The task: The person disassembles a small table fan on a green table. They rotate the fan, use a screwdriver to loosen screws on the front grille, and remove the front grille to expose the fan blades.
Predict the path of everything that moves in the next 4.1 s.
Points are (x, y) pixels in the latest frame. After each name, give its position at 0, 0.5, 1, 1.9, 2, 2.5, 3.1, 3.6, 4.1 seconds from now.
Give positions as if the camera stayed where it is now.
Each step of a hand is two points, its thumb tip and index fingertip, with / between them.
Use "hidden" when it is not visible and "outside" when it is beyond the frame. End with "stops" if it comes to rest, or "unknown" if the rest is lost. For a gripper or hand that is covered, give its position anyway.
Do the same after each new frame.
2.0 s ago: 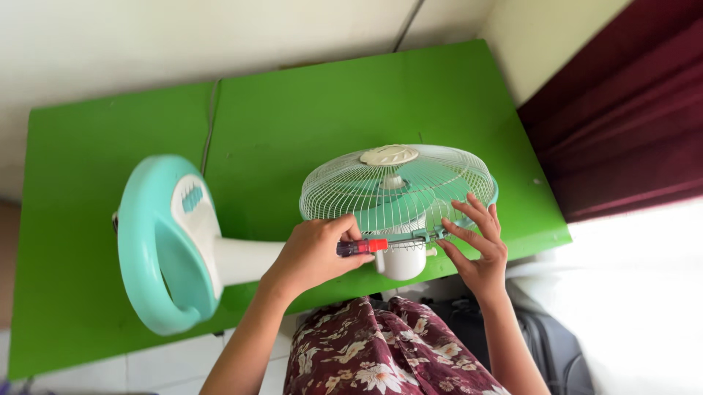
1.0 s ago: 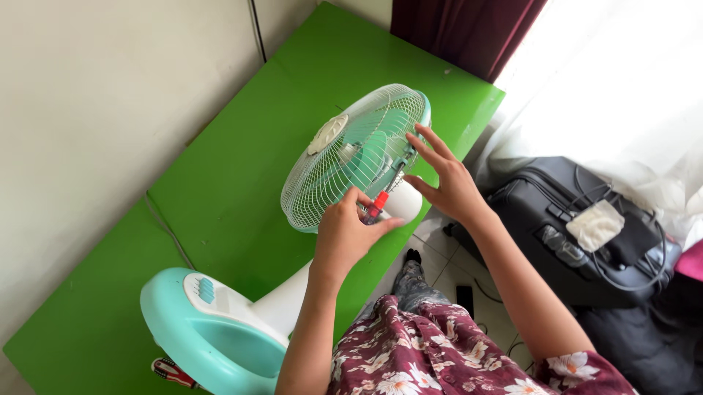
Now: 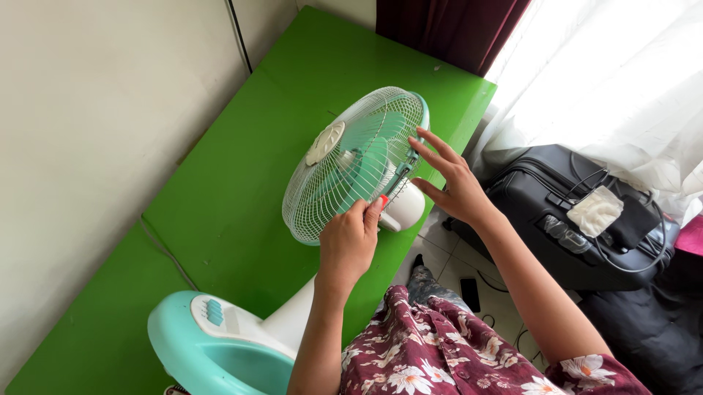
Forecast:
teal and white table fan: (324, 197) (326, 200) (322, 199) (311, 216) (313, 217) (311, 228) (322, 243) (325, 233) (317, 212)
screwdriver with clear purple handle and red collar: (381, 202) (382, 207) (366, 209) (351, 226) (342, 232) (367, 211) (322, 269) (321, 262) (304, 244)
left hand: (379, 201)/(371, 221) (388, 212)/(373, 225) (389, 224)/(362, 213) (364, 231)/(345, 229) (358, 234)/(338, 234) (379, 215)/(359, 217) (333, 264)/(317, 265) (328, 251)/(301, 256) (311, 230)/(293, 224)
right hand: (411, 185)/(409, 138) (414, 188)/(413, 141) (417, 176)/(410, 150) (411, 180)/(398, 167) (406, 186)/(393, 173) (417, 164)/(406, 150) (387, 216)/(368, 199) (424, 172)/(388, 119) (427, 184)/(412, 127)

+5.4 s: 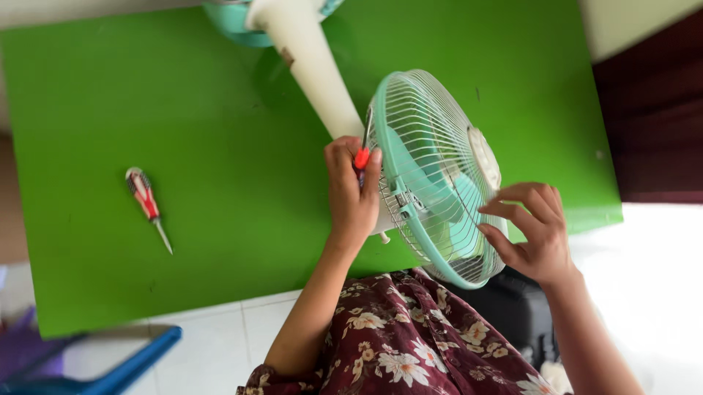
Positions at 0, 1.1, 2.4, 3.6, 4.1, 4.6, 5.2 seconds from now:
teal and white table fan: (401, 143) (397, 146) (426, 129) (428, 127) (405, 123) (391, 136) (376, 131)
screwdriver with clear purple handle and red collar: (361, 158) (383, 231) (362, 187) (338, 221) (259, 197) (223, 163) (220, 140)
left hand: (375, 153)/(364, 151) (433, 220)/(376, 198) (406, 202)/(369, 162) (384, 232)/(352, 202) (284, 200)/(277, 184) (235, 171)/(240, 160) (250, 153)/(251, 139)
right hand: (475, 225)/(482, 212) (380, 112)/(366, 103) (448, 67)/(447, 68) (498, 89)/(482, 104) (473, 107)/(462, 117) (446, 161)/(444, 154) (419, 129)/(425, 102)

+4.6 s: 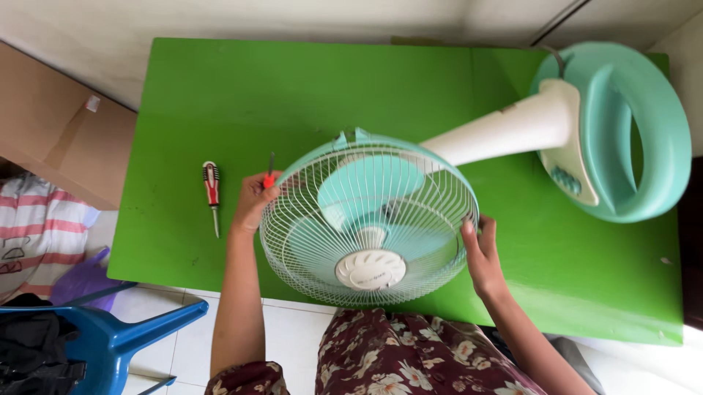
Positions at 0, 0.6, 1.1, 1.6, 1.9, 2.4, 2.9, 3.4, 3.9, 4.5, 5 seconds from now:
teal and white table fan: (423, 187) (406, 182) (387, 187) (387, 186) (385, 181) (390, 186) (386, 226) (399, 208) (413, 209) (417, 197) (416, 194)
screwdriver with clear purple handle and red collar: (269, 181) (270, 164) (302, 137) (303, 140) (317, 142) (303, 127) (374, 161) (424, 188) (395, 170) (399, 170) (403, 173)
left hand: (277, 190)/(284, 180) (289, 180)/(295, 166) (328, 146)/(320, 141) (328, 148)/(320, 139) (337, 151)/(329, 138) (319, 128)/(311, 126) (379, 159)/(392, 162) (345, 180)/(341, 155) (344, 192)/(341, 174) (345, 188)/(343, 166) (350, 188)/(346, 167)
right hand: (468, 225)/(471, 215) (441, 192)/(456, 168) (356, 155)/(355, 138) (361, 158)/(359, 141) (370, 158)/(371, 143) (370, 150)/(370, 120) (410, 193)/(397, 166) (443, 207)/(447, 190) (417, 176)/(409, 161) (422, 179)/(413, 158) (427, 176)/(431, 159)

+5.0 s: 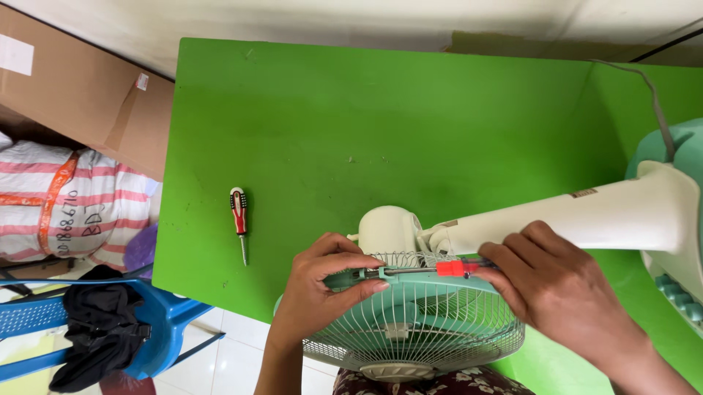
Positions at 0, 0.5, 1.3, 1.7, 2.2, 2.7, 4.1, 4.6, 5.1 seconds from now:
teal and white table fan: (467, 291) (462, 299) (459, 310) (457, 308) (455, 310) (452, 307) (456, 311) (466, 309) (456, 294)
screwdriver with clear purple handle and red collar: (451, 269) (449, 263) (451, 274) (452, 265) (456, 271) (459, 272) (461, 256) (459, 248) (456, 256)
left hand: (382, 288)/(379, 261) (385, 290)/(379, 269) (387, 289)/(380, 267) (389, 284)/(383, 262) (391, 283)/(384, 260) (391, 281)/(383, 257) (389, 279)/(382, 258) (384, 276)/(384, 247) (366, 259)/(379, 252)
right hand: (484, 276)/(491, 256) (474, 273)/(481, 253) (467, 297)/(472, 265) (484, 276)/(471, 253) (480, 281)/(481, 265) (467, 279)/(480, 274) (484, 265)/(486, 249) (465, 265)/(483, 236) (474, 268)/(472, 240)

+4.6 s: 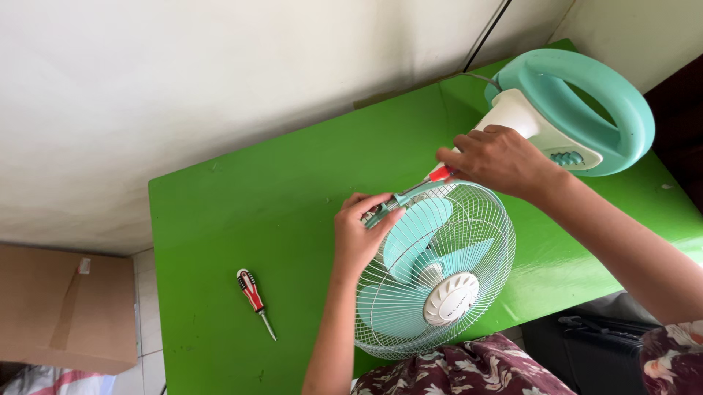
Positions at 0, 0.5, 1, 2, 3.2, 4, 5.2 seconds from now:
teal and white table fan: (467, 214) (445, 208) (412, 198) (389, 184) (431, 202) (434, 196) (422, 204)
screwdriver with clear purple handle and red collar: (440, 174) (441, 179) (449, 184) (436, 164) (437, 162) (430, 156) (441, 167)
left hand: (401, 214)/(390, 197) (380, 218)/(388, 207) (378, 232)/(386, 218) (373, 217)/(364, 194) (381, 212)/(374, 195) (398, 203)/(389, 194) (434, 154)/(452, 176)
right hand: (450, 183)/(451, 158) (456, 179)/(445, 163) (474, 176)/(459, 163) (454, 167)/(441, 150) (452, 159)/(446, 150) (446, 162)/(429, 145) (476, 143)/(459, 130)

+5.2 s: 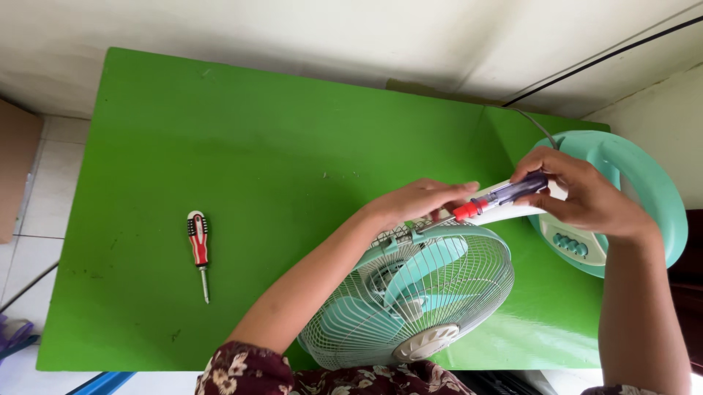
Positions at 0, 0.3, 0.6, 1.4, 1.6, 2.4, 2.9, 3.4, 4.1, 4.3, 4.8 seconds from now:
screwdriver with clear purple handle and red collar: (475, 207) (479, 220) (471, 223) (478, 216) (479, 214) (480, 209) (474, 218) (472, 213) (467, 208) (464, 206) (454, 204)
left hand: (475, 193)/(474, 217) (492, 220)/(481, 229) (488, 211)/(491, 232) (499, 232)/(483, 205) (498, 238)/(479, 196) (490, 221)/(491, 202) (494, 220)/(489, 211) (492, 215)/(481, 210) (477, 231)/(462, 195) (480, 201)/(473, 214) (475, 203)/(475, 207)
right hand: (520, 202)/(513, 182) (512, 216)/(506, 181) (519, 214)/(513, 195) (521, 225)/(514, 190) (541, 193)/(515, 189) (515, 216)/(515, 191) (527, 219)/(525, 189) (524, 215)/(518, 187) (498, 188)/(499, 186) (497, 199)/(494, 184) (501, 193)/(496, 180)

